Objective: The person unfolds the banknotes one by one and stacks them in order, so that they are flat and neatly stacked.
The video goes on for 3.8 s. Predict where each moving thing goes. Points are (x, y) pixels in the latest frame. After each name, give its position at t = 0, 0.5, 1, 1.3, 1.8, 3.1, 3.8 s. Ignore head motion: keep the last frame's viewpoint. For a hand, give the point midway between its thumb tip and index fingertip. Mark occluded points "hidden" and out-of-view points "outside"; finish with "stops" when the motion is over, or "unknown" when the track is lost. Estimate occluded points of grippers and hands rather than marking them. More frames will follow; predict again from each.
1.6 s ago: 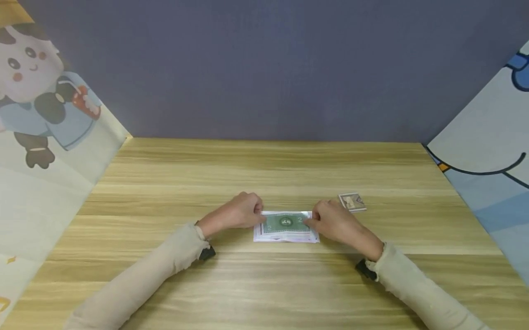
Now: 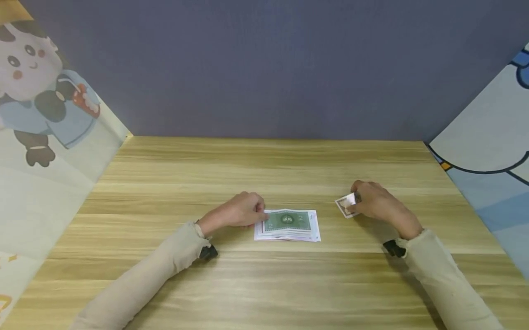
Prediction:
tan banknote: (347, 204) (343, 204) (320, 210) (303, 207) (298, 211) (291, 209) (291, 206)
left hand: (266, 221) (267, 216) (273, 210) (289, 209) (286, 210) (281, 211) (266, 208)
right hand: (352, 202) (350, 201) (326, 206) (312, 207) (310, 201) (293, 205) (314, 207)

